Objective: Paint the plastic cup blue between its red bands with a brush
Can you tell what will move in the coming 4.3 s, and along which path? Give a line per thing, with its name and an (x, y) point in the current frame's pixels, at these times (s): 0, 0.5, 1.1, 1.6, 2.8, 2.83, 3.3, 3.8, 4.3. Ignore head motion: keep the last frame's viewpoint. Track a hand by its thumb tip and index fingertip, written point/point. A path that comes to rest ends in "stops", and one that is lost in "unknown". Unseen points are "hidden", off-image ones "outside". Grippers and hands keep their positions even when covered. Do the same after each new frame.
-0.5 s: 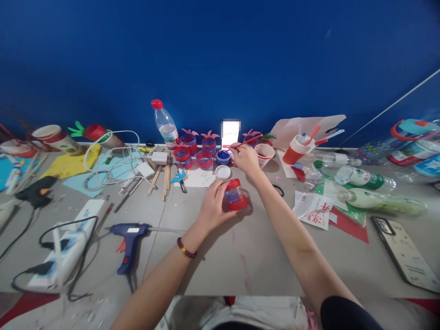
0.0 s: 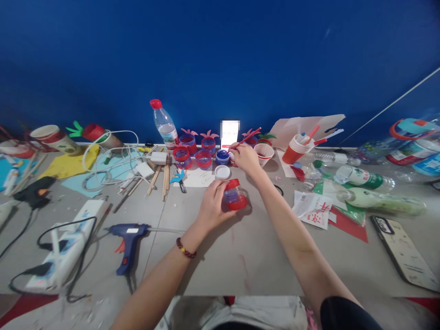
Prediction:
long red paintbrush: (243, 141) (244, 141) (243, 141) (270, 134) (284, 183) stops
right hand: (232, 149)/(228, 151) (233, 147)/(229, 148) (232, 149)/(228, 151) (251, 135)/(252, 140) (259, 186)/(260, 189) (259, 185)/(261, 189) (266, 183)/(269, 186) (259, 187)/(260, 191) (263, 184)/(266, 187)

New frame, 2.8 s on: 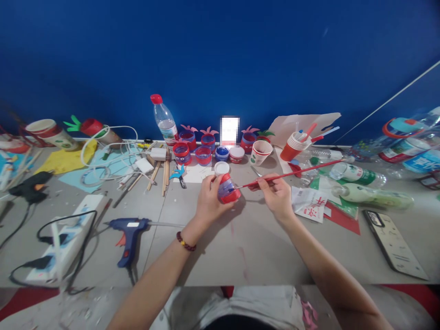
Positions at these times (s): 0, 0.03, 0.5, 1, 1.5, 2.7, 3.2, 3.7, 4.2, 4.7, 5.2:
right hand: (259, 178)/(260, 182) (259, 178)/(260, 182) (265, 175)/(268, 179) (259, 179)/(259, 184) (263, 177)/(265, 180) (259, 181)/(259, 185) (267, 172)/(269, 177) (266, 174)/(268, 178) (273, 170)/(275, 174) (271, 170)/(271, 175) (270, 173)/(269, 173)

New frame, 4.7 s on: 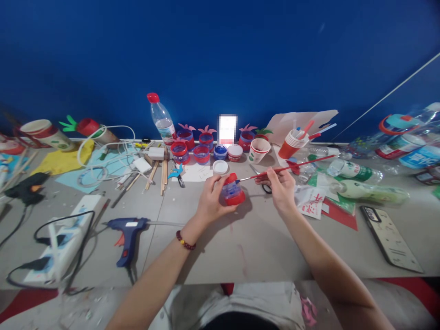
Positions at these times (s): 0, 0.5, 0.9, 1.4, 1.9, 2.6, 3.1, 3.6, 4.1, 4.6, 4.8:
long red paintbrush: (283, 169) (277, 170) (276, 170) (283, 167) (273, 171) (273, 171) (276, 169) (273, 172) (275, 170) (268, 173) (268, 172)

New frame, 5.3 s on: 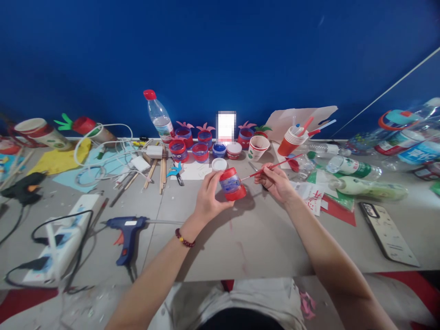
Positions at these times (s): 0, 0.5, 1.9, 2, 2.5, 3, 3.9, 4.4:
long red paintbrush: (269, 168) (274, 166) (286, 169) (281, 170) (283, 170) (281, 170) (285, 169) (288, 167)
right hand: (264, 169)/(265, 171) (268, 166)/(270, 168) (267, 171)/(264, 173) (262, 174)/(260, 177) (260, 174)/(258, 179) (263, 172)/(262, 175) stops

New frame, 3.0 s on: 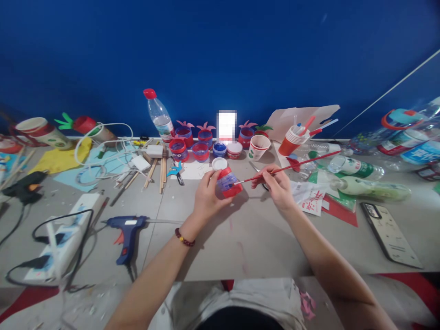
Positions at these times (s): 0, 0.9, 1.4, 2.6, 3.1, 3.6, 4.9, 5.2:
long red paintbrush: (282, 170) (286, 169) (290, 167) (295, 166) (289, 173) (295, 167) (291, 175) (287, 177)
right hand: (264, 172)/(263, 175) (266, 170)/(265, 172) (268, 170)/(265, 172) (271, 167)/(269, 169) (260, 176)/(257, 178) (270, 168)/(267, 171) (260, 179)/(256, 182) (254, 183)/(250, 186)

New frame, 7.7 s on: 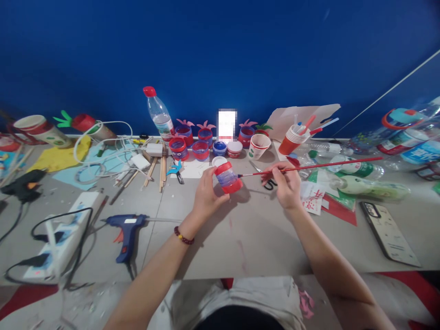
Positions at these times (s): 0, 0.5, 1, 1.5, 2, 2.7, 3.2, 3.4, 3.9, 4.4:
long red paintbrush: (302, 168) (288, 169) (299, 166) (292, 167) (277, 168) (285, 164) (281, 167) (289, 166) (284, 167) (294, 163)
right hand: (274, 169)/(272, 172) (264, 171)/(263, 174) (275, 165)/(274, 169) (269, 167)/(268, 171) (263, 169)/(264, 170) (270, 167)/(271, 166) (266, 170)/(267, 170) (268, 169)/(269, 169) (266, 170)/(266, 169) (276, 164)/(276, 164)

